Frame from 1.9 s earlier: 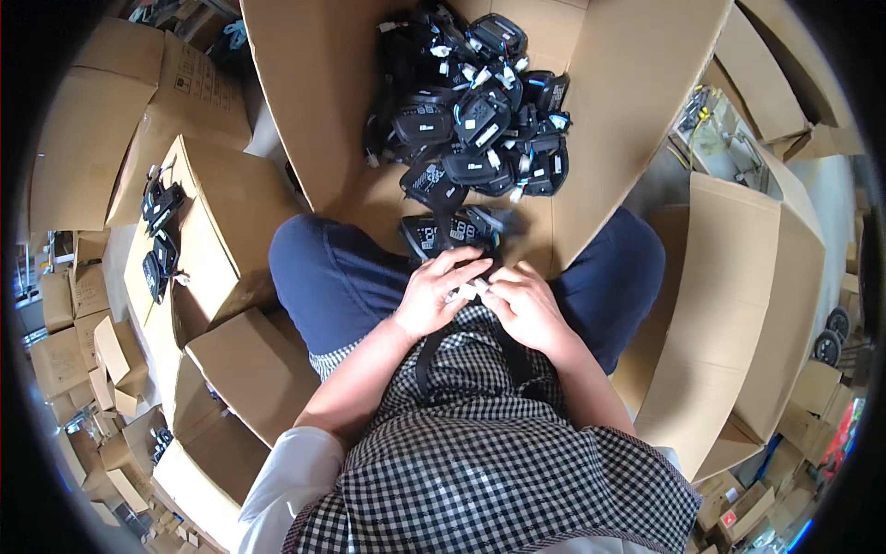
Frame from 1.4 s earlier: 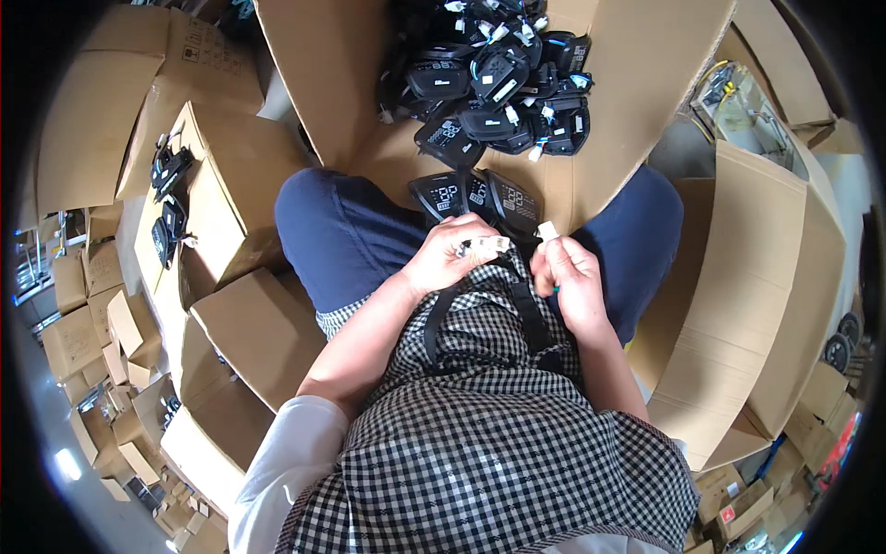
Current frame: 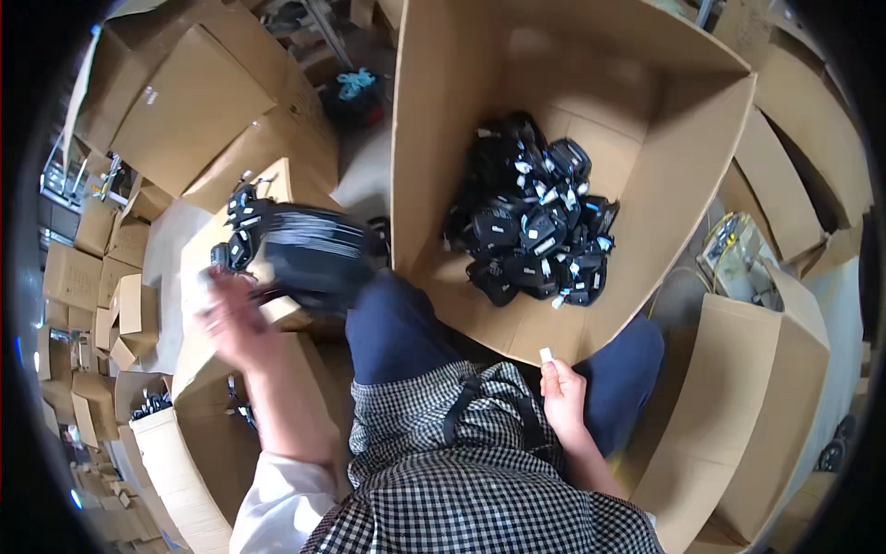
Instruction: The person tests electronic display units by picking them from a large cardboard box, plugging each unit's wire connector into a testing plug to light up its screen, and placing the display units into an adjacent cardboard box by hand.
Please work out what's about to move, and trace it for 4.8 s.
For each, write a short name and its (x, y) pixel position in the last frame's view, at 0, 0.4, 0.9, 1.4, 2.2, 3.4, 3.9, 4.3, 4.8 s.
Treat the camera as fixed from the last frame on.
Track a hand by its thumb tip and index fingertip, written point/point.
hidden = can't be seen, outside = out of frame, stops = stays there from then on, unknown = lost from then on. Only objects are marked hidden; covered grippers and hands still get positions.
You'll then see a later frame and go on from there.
white testing plug: (545, 356) (497, 396) (485, 421) (523, 370) (540, 276) (514, 383) (510, 380) (511, 362) (516, 348)
bunch of black display units: (316, 256) (248, 476) (262, 477) (297, 448) hidden hidden hidden hidden hidden
bunch of black display units: hidden hidden hidden hidden (546, 136) (507, 293) (502, 289) (496, 282) (495, 295)
left hand: (213, 290)/(217, 274) (228, 403)/(216, 400) (240, 400)/(234, 396) (207, 369)/(207, 361) (562, 155)/(529, 128) (514, 357)/(519, 341) (505, 335)/(512, 328) (510, 341)/(515, 317) (502, 346)/(504, 330)
right hand: (547, 363)/(545, 379) (499, 408)/(505, 409) (487, 431)/(495, 430) (526, 380)/(530, 382) (545, 284)/(554, 291) (523, 385)/(529, 386) (520, 385)/(526, 387) (520, 370)/(526, 373) (520, 351)/(514, 366)

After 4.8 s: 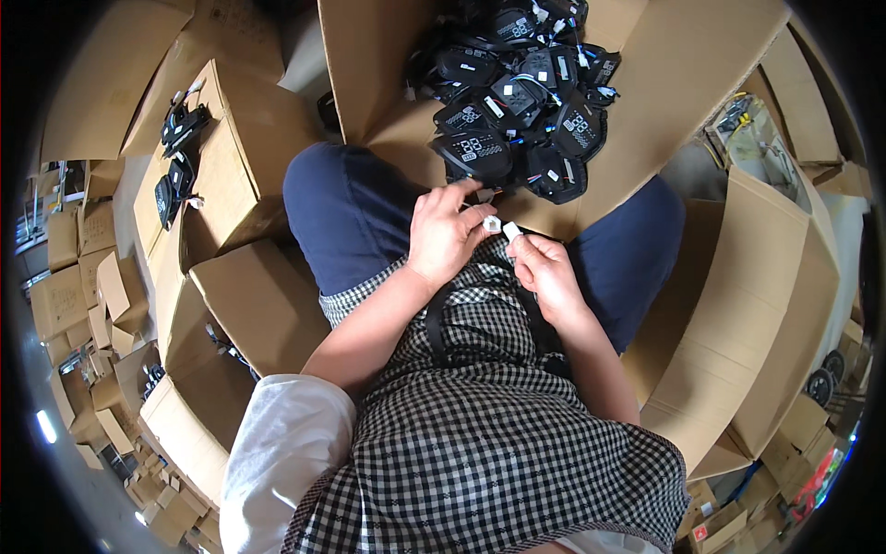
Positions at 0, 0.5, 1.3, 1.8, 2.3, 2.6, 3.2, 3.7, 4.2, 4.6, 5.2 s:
white testing plug: (511, 231) (495, 245) (615, 162) (509, 252) (519, 250) (501, 260) (511, 249) (517, 251) (513, 204) (448, 160) (460, 223)
bunch of black display units: (475, 159) (467, 171) (483, 174) (482, 196) (477, 189) (478, 189) (470, 175) (506, 182) (471, 198) (445, 194) (436, 175)
left hand: (490, 230)/(492, 206) (481, 245)/(488, 229) (437, 181)/(437, 188) (503, 258)/(517, 234) (505, 255)/(505, 239) (503, 256)/(496, 240) (514, 224)/(529, 223) (529, 142)/(525, 128) (423, 201)/(421, 195) (451, 220)/(445, 209) (454, 242)/(454, 213)
right hand: (517, 236)/(510, 257) (502, 243)/(504, 265) (596, 175)/(585, 174) (498, 262)/(491, 252) (531, 251)/(526, 272) (513, 261)/(512, 281) (513, 261)/(513, 277) (515, 265)/(512, 277) (517, 212)/(515, 216) (452, 167)/(439, 180) (466, 223)/(483, 248)

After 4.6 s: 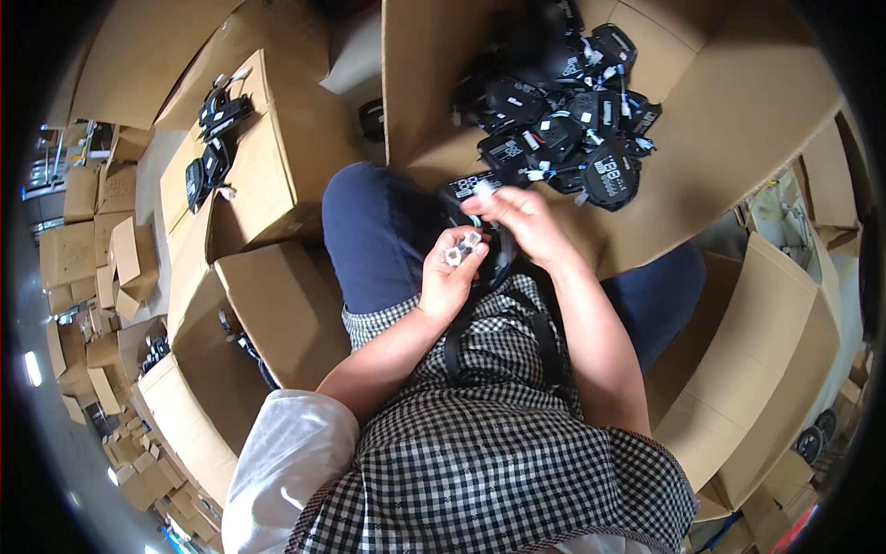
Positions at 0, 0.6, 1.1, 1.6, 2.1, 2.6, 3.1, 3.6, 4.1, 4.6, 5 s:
white testing plug: (485, 191) (489, 251) (508, 270) (542, 181) (552, 200) (484, 268) (527, 275) (519, 273) (525, 259) (510, 295) (546, 271)
bunch of black display units: (478, 222) (471, 203) (483, 211) (471, 240) (475, 268) (451, 272) (464, 268) (483, 260) (501, 241) (510, 238) (490, 239)
left hand: (481, 247)/(476, 235) (480, 267)/(485, 241) (506, 285)/(504, 270) (504, 299)/(494, 276) (498, 297)/(490, 290) (478, 292)/(469, 283) (497, 305)/(499, 287) (497, 277)/(496, 273) (504, 265)/(504, 258) (505, 285)/(504, 282) (449, 189)/(449, 188)
right hand: (489, 199)/(474, 208) (495, 252)/(507, 276) (518, 267)/(528, 290) (551, 190)/(556, 191) (560, 210)/(567, 207) (491, 301)/(492, 288) (531, 286)/(525, 294) (540, 283)/(539, 285) (529, 268)/(529, 286) (535, 304)/(531, 304) (545, 283)/(549, 287)

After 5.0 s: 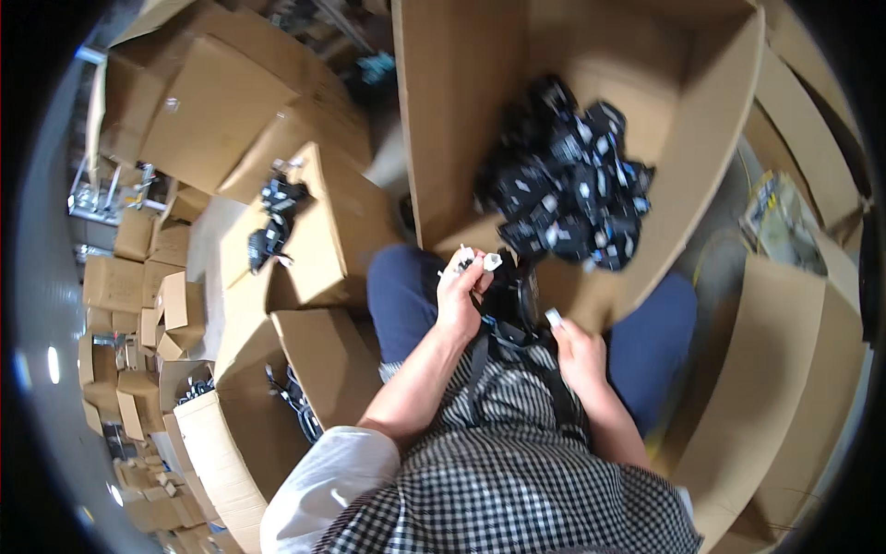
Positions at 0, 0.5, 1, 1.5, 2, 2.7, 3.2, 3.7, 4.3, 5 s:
white testing plug: (554, 319) (547, 312) (539, 320) (548, 285) (565, 261) (516, 347) (531, 331) (545, 315) (537, 266) (519, 300)
bunch of black display units: (508, 294) (215, 370) hidden hidden hidden hidden hidden hidden hidden hidden
bunch of black display units: hidden hidden hidden hidden (594, 152) (554, 292) (533, 271) (527, 281) stops
left hand: (478, 257)/(478, 257) (187, 354)/(183, 349) (262, 323)/(241, 322) (558, 183)/(562, 149) (615, 143)/(600, 133) (530, 306)/(526, 303) (536, 312)/(533, 302) (523, 330)/(526, 314) (529, 345)/(544, 334) (529, 335)/(540, 316)
right hand: (553, 328)/(557, 331) (549, 324)/(556, 328) (546, 328)/(553, 333) (553, 296)/(560, 301) (567, 267)/(567, 276) (522, 350)/(529, 354) (527, 325)/(525, 321) (547, 322)/(547, 328) (536, 273)/(533, 280) (523, 306)/(519, 309)

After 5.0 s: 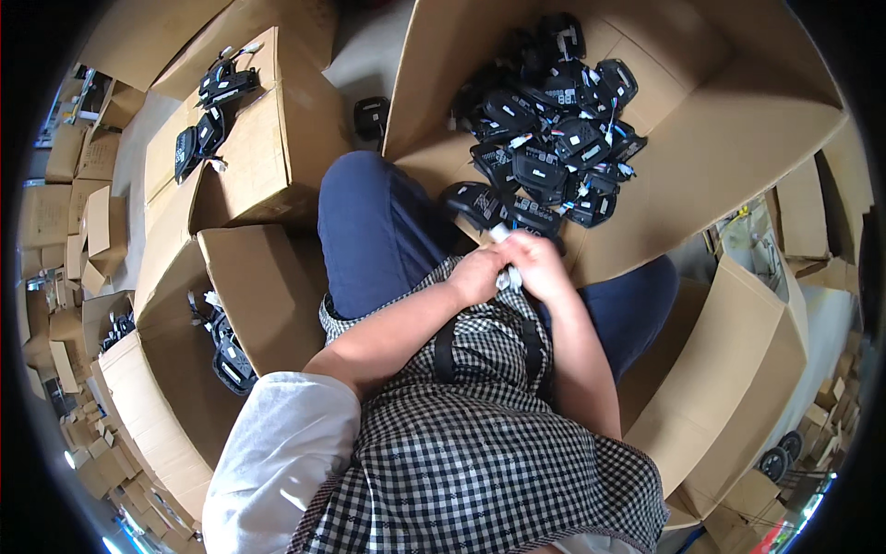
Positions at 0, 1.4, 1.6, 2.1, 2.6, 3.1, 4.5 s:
white testing plug: (498, 234) (516, 291) (517, 290) (543, 269) (517, 276) (553, 270) (543, 280)
bunch of black display units: (501, 215) (500, 226) (500, 227) (494, 220) (489, 223) (493, 224) (419, 79)
left hand: (498, 277)/(514, 258) (488, 280)/(504, 273) (487, 281)/(503, 273) (507, 272)/(514, 260) (494, 274)/(501, 265) (493, 281)/(500, 269) (394, 133)/(365, 114)
right hand: (503, 243)/(496, 245) (533, 297)/(533, 299) (536, 294)/(536, 296) (554, 283)/(553, 281) (536, 287)/(536, 274) (559, 290)/(560, 292) (540, 292)/(543, 302)

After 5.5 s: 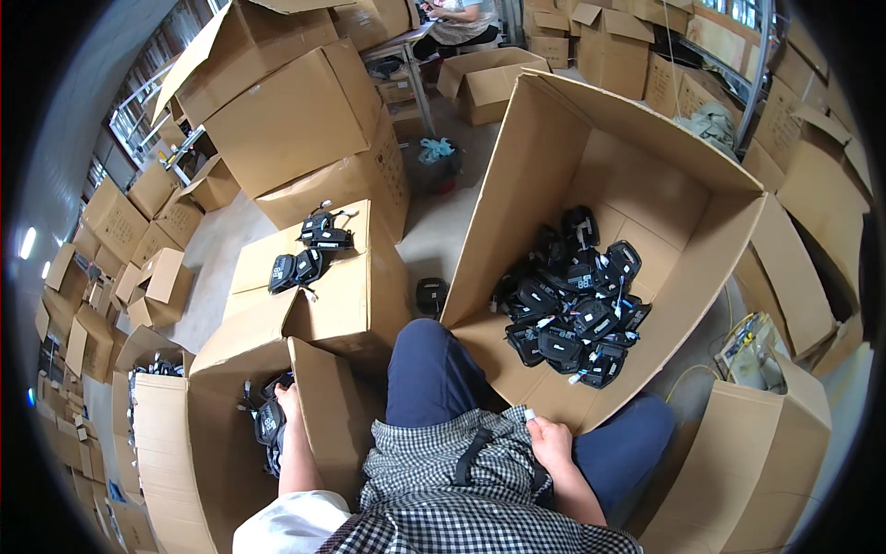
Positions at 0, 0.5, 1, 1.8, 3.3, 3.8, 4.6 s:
white testing plug: (529, 414) (524, 416) (516, 423) (535, 396) (565, 392) (542, 414) (588, 343)
black display unit: hidden hidden hidden (584, 313) (560, 369) (550, 374) (555, 378)
left hand: (300, 379)/(286, 381) (279, 374)/(280, 371) (277, 373)/(293, 374) (535, 313)/(537, 306) (531, 422)/(547, 407) (537, 423)/(550, 408) (548, 426)/(547, 414)
right hand: (533, 423)/(537, 428) (523, 424)/(529, 429) (517, 430)/(524, 436) (538, 405)/(542, 410) (562, 400)/(556, 406) (547, 417)/(546, 428) (588, 350)/(589, 351)

